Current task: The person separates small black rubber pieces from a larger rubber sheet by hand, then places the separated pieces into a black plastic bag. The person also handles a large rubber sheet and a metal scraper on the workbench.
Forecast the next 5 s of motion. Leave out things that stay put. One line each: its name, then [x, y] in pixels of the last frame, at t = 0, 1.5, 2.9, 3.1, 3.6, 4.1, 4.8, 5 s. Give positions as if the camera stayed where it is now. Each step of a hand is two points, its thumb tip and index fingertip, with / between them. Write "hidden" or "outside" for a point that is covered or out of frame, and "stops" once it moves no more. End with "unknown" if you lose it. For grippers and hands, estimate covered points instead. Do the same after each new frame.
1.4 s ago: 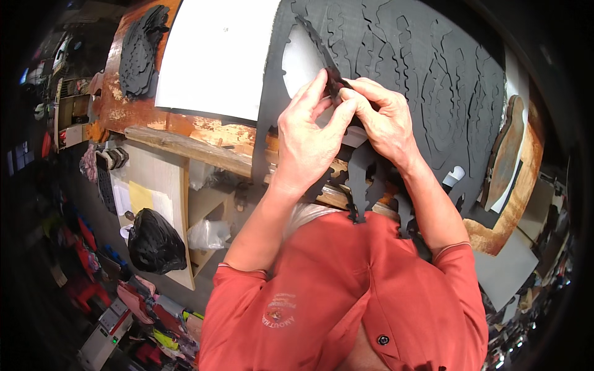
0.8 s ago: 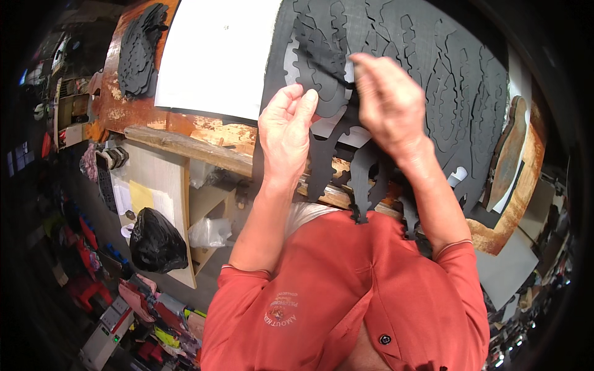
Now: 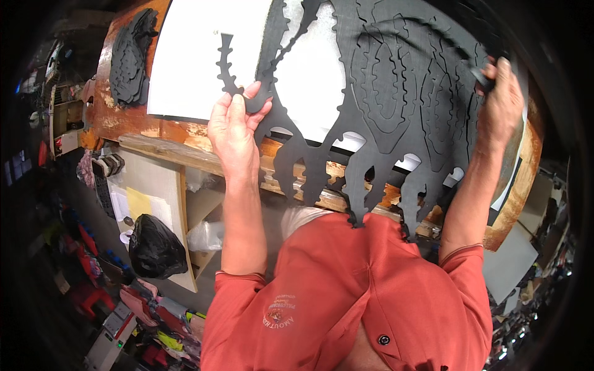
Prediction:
bunch of black rubber cut pieces: [473, 65] [381, 69] [462, 66] [407, 57] [404, 52] [533, 133] [450, 87] [439, 89]
U-shaped notched rubber strip: [249, 104] hidden [290, 111] stops
U-shaped notched rubber strip: hidden hidden [368, 104] [382, 110] [388, 113] [313, 83] hidden hidden
left hand: [235, 94]/[242, 86] [365, 92]/[349, 76] [371, 112]/[360, 85] [386, 112]/[380, 92] [383, 102]/[391, 98] [286, 74]/[284, 60] [416, 130]/[410, 121] [425, 113]/[429, 113]
right hand: [504, 61]/[488, 64] [380, 126]/[385, 107] [455, 97]/[448, 100] [414, 106]/[416, 102] [397, 95]/[409, 104] [552, 150]/[539, 139] [434, 132]/[449, 114] [428, 134]/[443, 115]

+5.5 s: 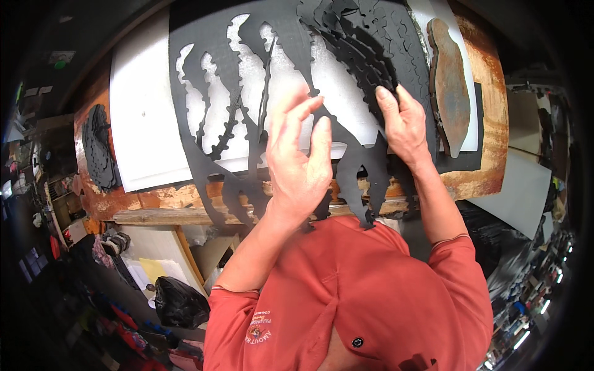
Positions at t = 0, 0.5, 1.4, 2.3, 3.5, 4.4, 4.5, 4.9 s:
bunch of black rubber cut pieces: [362, 54] [388, 52] [362, 49] [415, 58] [408, 52] [413, 48] [410, 46] [408, 45]
left hand: [327, 118]/[312, 94] [342, 98]/[344, 100] [334, 99]/[341, 95] [385, 127]/[371, 107] [382, 77]/[393, 86] [409, 95]/[397, 74] [389, 88]/[379, 69] [382, 90]/[376, 82]
right hand: [377, 90]/[377, 97] [407, 73]/[400, 86] [380, 89]/[385, 93] [412, 102]/[416, 91] [399, 97]/[412, 88] [414, 76]/[407, 78] [410, 75]/[404, 76] [407, 80]/[416, 80]

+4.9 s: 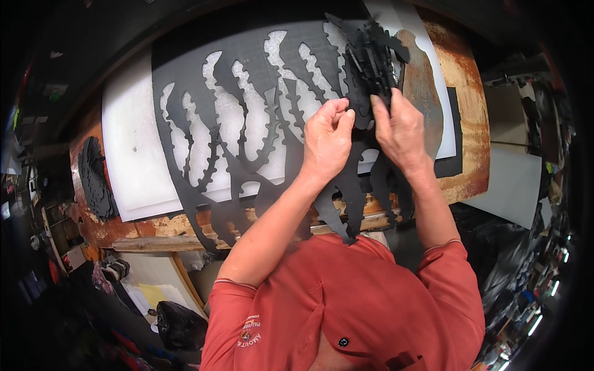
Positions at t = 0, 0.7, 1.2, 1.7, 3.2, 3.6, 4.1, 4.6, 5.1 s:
bunch of black rubber cut pieces: [373, 63] [360, 65] [364, 60] [492, 65] [162, 156] [50, 187] [101, 181] [96, 184] [96, 184]
U-shaped notched rubber strip: [360, 121] [351, 122] [350, 119] [334, 114] hidden hidden hidden hidden hidden
left hand: [351, 112]/[346, 103] [347, 112]/[343, 104] [336, 110]/[335, 105] [322, 105]/[321, 96] [185, 154]/[186, 165] [41, 191]/[40, 175] [95, 184]/[99, 177] [95, 194]/[98, 191] [217, 131]/[208, 108]
right hand: [375, 99]/[385, 97] [350, 108]/[371, 106] [360, 99]/[368, 103] [506, 77]/[500, 75] [193, 197]/[169, 196] [102, 210]/[88, 192] [193, 164]/[184, 160] [198, 144]/[196, 140] [355, 56]/[373, 37]

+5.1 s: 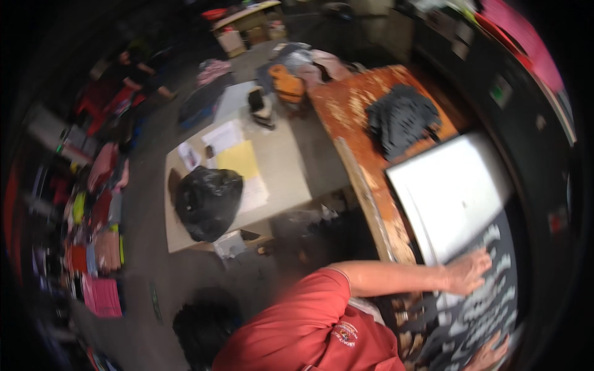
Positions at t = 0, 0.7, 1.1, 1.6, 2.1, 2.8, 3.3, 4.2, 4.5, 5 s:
large black rubber sheet: [473, 301] [475, 299] [473, 307] [467, 319] [471, 313] [471, 316] [471, 316] [444, 336] [443, 329] [446, 322]
sole-shaped metal cutting die: hidden [486, 368] [492, 368] [483, 342] [478, 347] [492, 275] [484, 288] hidden hidden hidden
worn wooden sliding table: [392, 227] [392, 227] [392, 227] [392, 227] [392, 227] [392, 227] [392, 227] [409, 263] [403, 250] [407, 252]
white cutting board: [450, 195] [450, 195] [450, 195] [450, 195] [450, 195] [450, 195] [450, 195] [426, 230] [422, 220] [424, 219]
left hand: [477, 282]/[484, 266] [488, 285]/[499, 266] [455, 312]/[474, 300] [428, 332]/[447, 332] [466, 276]/[484, 261] [468, 281]/[488, 262] [445, 280]/[450, 277] [427, 307]/[423, 306] [429, 309]/[421, 307] [428, 312]/[424, 309]
right hand: [501, 333]/[509, 337] outside outside [450, 359]/[477, 352] [447, 365]/[473, 359] [469, 308]/[495, 289] [460, 324]/[487, 319] outside [449, 363]/[444, 368] [448, 363]/[445, 366]

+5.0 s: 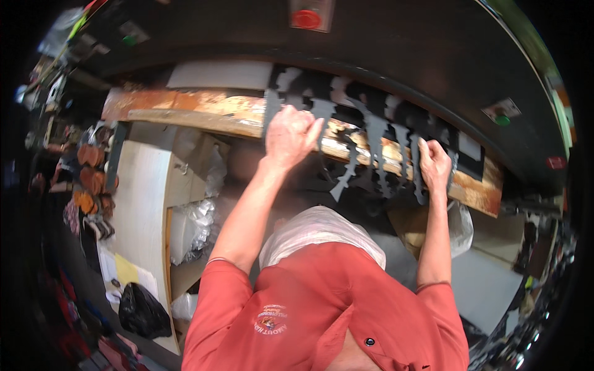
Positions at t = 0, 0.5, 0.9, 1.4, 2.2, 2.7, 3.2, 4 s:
large black rubber sheet: [362, 116] [353, 99] [352, 80] stops
sole-shaped metal cutting die: hidden [373, 74] [350, 50] [350, 38] [403, 28] [371, 48] [379, 51] [380, 55]
worn wooden sliding table: [227, 107] [207, 108] [210, 93] stops
white cutting board: [221, 76] [225, 60] [230, 38] stops
left hand: [319, 122]/[311, 125] [327, 129]/[316, 137] [336, 113]/[319, 123] [319, 64]/[310, 46] [330, 77]/[330, 52] [326, 76]/[330, 50] [319, 24]/[319, 17] [314, 26]/[322, 14]
right hand: [421, 142]/[424, 149] [430, 108]/[432, 107] [361, 76]/[363, 45] [365, 52]/[359, 35] [408, 55]/[411, 29] [392, 78]/[384, 47] [402, 88]/[411, 55] [411, 90]/[428, 65]

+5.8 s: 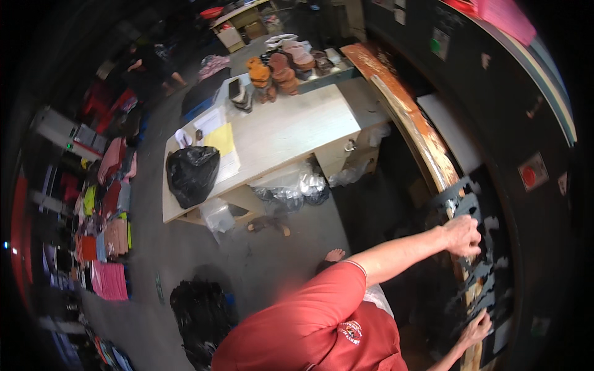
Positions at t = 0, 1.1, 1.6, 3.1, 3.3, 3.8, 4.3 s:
large black rubber sheet: [483, 255] [434, 263] [434, 263] [434, 263] [431, 265] stops
sole-shaped metal cutting die: hidden [488, 275] [477, 269] [476, 338] [469, 344] stops
worn wooden sliding table: [432, 153] [345, 178] stops
white cutting board: [450, 134] [401, 142] stops
left hand: [475, 252]/[468, 246] [435, 287]/[427, 282] [440, 265]/[456, 245] [401, 187]/[399, 176] [401, 196]/[403, 195] [407, 189]/[426, 227] [389, 186]/[414, 212]
right hand: [484, 312]/[483, 314] [467, 314]/[498, 294] [452, 309]/[483, 285] [456, 326]/[475, 325] [422, 279]/[441, 271] [405, 268]/[433, 257] [408, 267]/[430, 257]

